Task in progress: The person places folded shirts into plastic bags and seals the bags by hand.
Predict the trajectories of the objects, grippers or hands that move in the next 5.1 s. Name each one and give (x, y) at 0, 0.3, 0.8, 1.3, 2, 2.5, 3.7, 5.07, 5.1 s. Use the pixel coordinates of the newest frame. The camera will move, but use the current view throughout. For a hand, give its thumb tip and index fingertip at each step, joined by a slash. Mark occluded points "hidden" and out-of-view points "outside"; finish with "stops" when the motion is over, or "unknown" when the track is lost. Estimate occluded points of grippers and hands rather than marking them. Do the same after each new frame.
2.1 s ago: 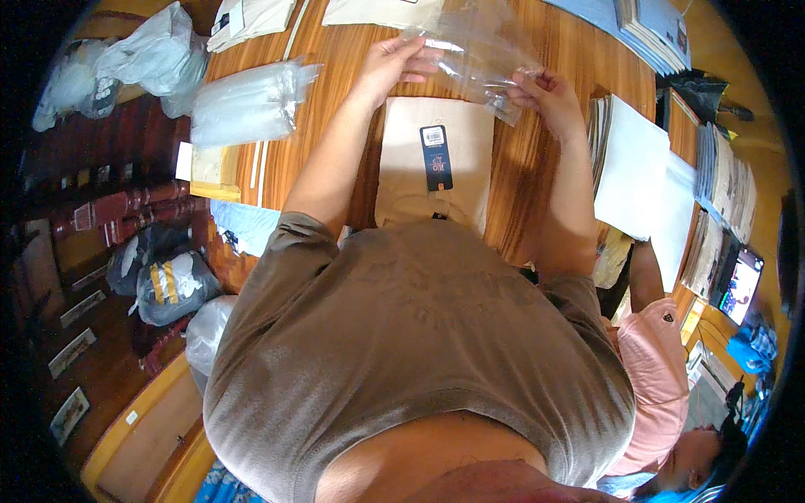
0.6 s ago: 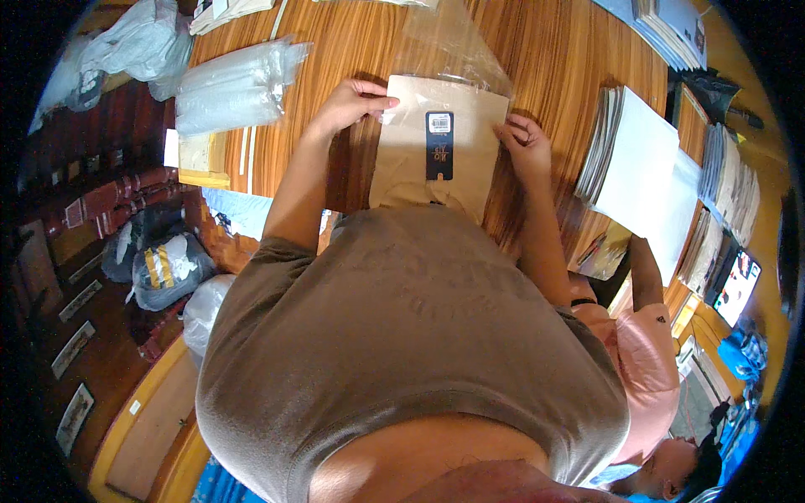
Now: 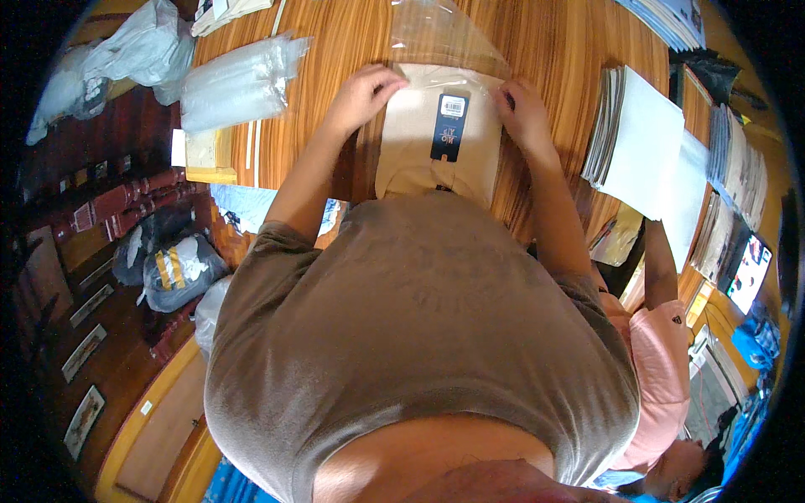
folded beige shirt: (440, 136) (444, 135) (445, 136) (436, 136) (419, 95) (426, 120) (429, 100) (444, 82) (441, 82)
clear plastic bag: (445, 48) (447, 62) (446, 111) (436, 125) (423, 96) (432, 123) (444, 103) (446, 96) (443, 96)
left hand: (401, 88)/(400, 83) (390, 108)/(390, 102) (386, 171)/(379, 142) (373, 205)/(377, 197) (479, 183)/(490, 167) (426, 206)/(443, 165) (471, 134)/(480, 100) (458, 155)/(495, 151) (458, 156)/(493, 152)
right hand: (494, 95)/(501, 91) (498, 119)/(505, 116) (483, 179)/(507, 159) (487, 213)/(489, 207) (459, 118)/(465, 133) (485, 176)/(477, 175) (523, 185)/(522, 183) (483, 204)/(485, 193) (480, 201)/(484, 188)

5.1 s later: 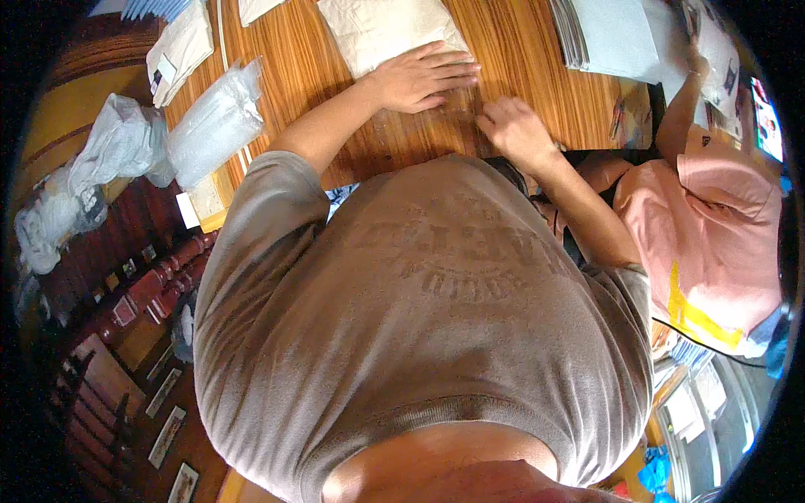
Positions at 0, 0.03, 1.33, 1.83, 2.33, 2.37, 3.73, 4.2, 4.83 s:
folded beige shirt: (392, 34) (390, 35) (406, 33) (406, 39) (400, 47) (398, 46) (406, 48) (407, 51) (400, 43)
clear plastic bag: (402, 48) (400, 49) (410, 53) (411, 59) (405, 67) (405, 68) (406, 50) (407, 54) (400, 43)
left hand: (443, 98)/(474, 79) (443, 99)/(473, 80) (447, 97)/(485, 83) (455, 94)/(485, 84) (441, 100)/(466, 75) (436, 102)/(458, 73) (356, 74)/(357, 77) (358, 68)/(352, 70) (409, 73)/(392, 39)
right hand: (487, 131)/(484, 120) (482, 128)/(480, 114) (411, 132)/(416, 118) (408, 147)/(407, 127) (451, 151)/(437, 114) (459, 147)/(446, 104) (471, 53)/(472, 57) (467, 47)/(476, 60) (421, 47)/(434, 17)

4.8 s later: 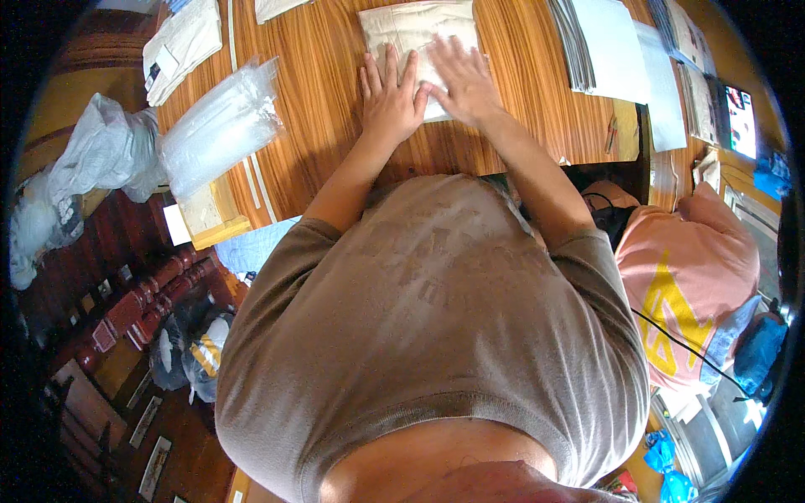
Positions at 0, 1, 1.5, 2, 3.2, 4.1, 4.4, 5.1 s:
folded beige shirt: (421, 58) (436, 79) (436, 81) (434, 76) outside outside stops
clear plastic bag: (421, 58) (436, 79) (436, 81) (434, 76) outside outside stops
folded beige shirt: (182, 48) (182, 48) (182, 48) (182, 48) (182, 48) (197, 38) (187, 42) (220, 32)
navy hang tag with white back: (167, 62) (167, 62) (167, 62) (167, 62) (167, 62) (171, 61) (160, 69) (186, 59)
navy hang tag with orange panels: hidden hidden hidden hidden (145, 75) (153, 71) (145, 80) (172, 72)
left hand: (428, 89)/(415, 54) (439, 85)/(439, 49) (438, 83)/(440, 51) (406, 55)/(385, 30) outside/(264, 1) (168, 66)/(158, 74) (152, 75)/(141, 82) (206, 58)/(210, 25)
right hand: (443, 64)/(456, 35) (444, 78)/(454, 45) (444, 79)/(453, 47) (461, 73)/(479, 45) outside (228, 13)/(240, 6) (201, 24)/(211, 17) (244, 9)/(254, 1)

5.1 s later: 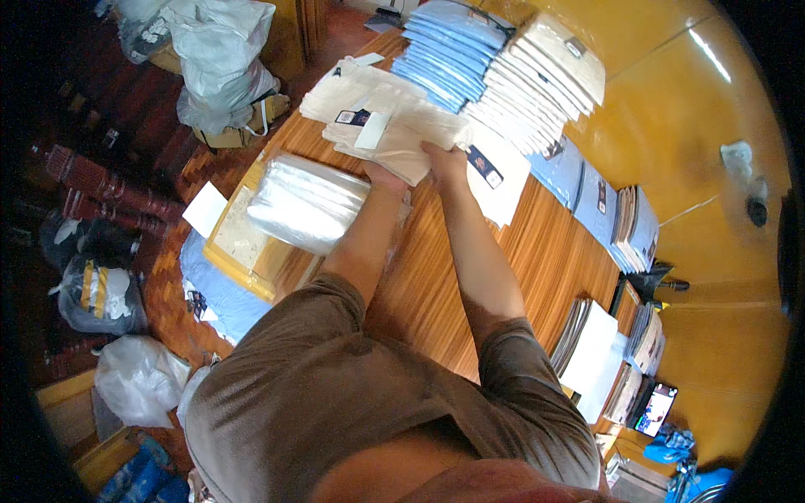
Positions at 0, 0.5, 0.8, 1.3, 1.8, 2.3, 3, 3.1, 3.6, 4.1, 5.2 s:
folded beige shirt: (398, 135) (466, 307) (454, 329) (454, 320) (449, 318) (449, 318) (455, 329) stops
navy hang tag with white back: (372, 131) (456, 324) (450, 348) (447, 359) (455, 344) (463, 338) (441, 356) (442, 355) (440, 352) (459, 355) (470, 344)
navy hang tag with orange panels: (351, 118) (425, 305) (419, 335) (411, 330) (450, 353) (433, 343) (453, 317) (451, 318) (456, 323) (474, 337) (453, 319)
left hand: (371, 139)/(400, 120) (408, 278)/(435, 283) (417, 310)/(420, 310) (415, 303)/(417, 305) (413, 300)/(419, 305) (417, 300)/(419, 304) (448, 356)/(418, 325) (446, 357)/(417, 329) (432, 332)/(432, 330) (454, 336)/(452, 340) (463, 303)/(475, 290)
right hand: (427, 144)/(435, 143) (491, 320)/(494, 310) (491, 335)/(506, 327) (420, 338)/(419, 315) (456, 353)/(450, 350) (458, 328)/(462, 316) (464, 315)/(461, 309) (462, 316)/(460, 310) (469, 318)/(463, 316) (477, 334)/(477, 323) (472, 333)/(477, 320)

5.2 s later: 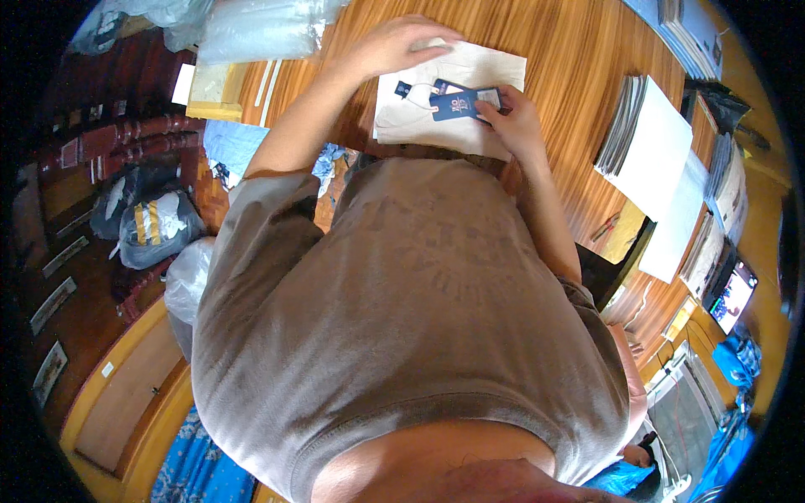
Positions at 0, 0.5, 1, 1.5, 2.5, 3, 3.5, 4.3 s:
folded beige shirt: (450, 98) (450, 92) (458, 100) (456, 107) (465, 89) (464, 88) (467, 82) (460, 76)
navy hang tag with white back: (465, 104) (464, 88) (462, 90) (464, 98) (471, 75) (470, 75) (471, 69) (456, 73)
navy hang tag with orange panels: (450, 88) (470, 78) (483, 80) (485, 89) (493, 66) (491, 66) (493, 61) hidden
left hand: (443, 56)/(458, 39) (387, 71)/(378, 65) (385, 135)/(379, 135) (377, 145)/(385, 124) (395, 117)/(398, 113) (392, 134)/(395, 110) (399, 128)/(397, 121) (332, 61)/(323, 15)
right hand: (478, 101)/(487, 89) (510, 117)/(516, 125) (485, 155)/(484, 163) (472, 189)/(490, 176) (493, 154)/(493, 151) (485, 170)/(500, 151) (485, 161)/(490, 156) (418, 19)/(421, 14)

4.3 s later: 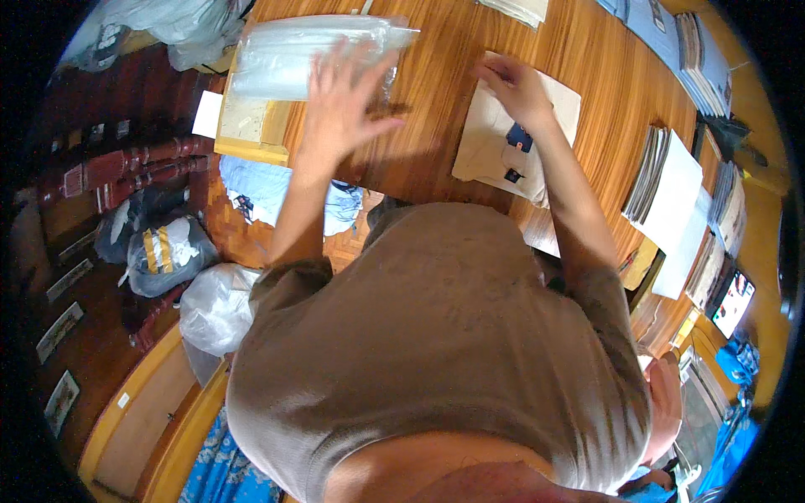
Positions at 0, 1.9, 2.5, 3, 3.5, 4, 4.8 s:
clear plastic bag: hidden outside (652, 114) (607, 90) (550, 42) (540, 38) (523, 79)
bundle of clear plastic bags: (312, 58) (407, 66) (354, 14) (333, 56) stops
navy hang tag with orange panels: hidden (543, 110) (543, 110) (543, 110) (543, 110) (543, 110) (537, 136)
left hand: (397, 110)/(394, 61) (419, 41)/outside (359, 47)/outside (537, 130)/(537, 100) (497, 33)/(496, 32) (492, 45)/(486, 41) (469, 104)/(466, 102)
right hand: (482, 72)/(481, 65) outside (755, 122)/(754, 113) (721, 123)/(700, 95) (579, 89)/(576, 86) (571, 81)/(576, 82) (563, 146)/(571, 131)

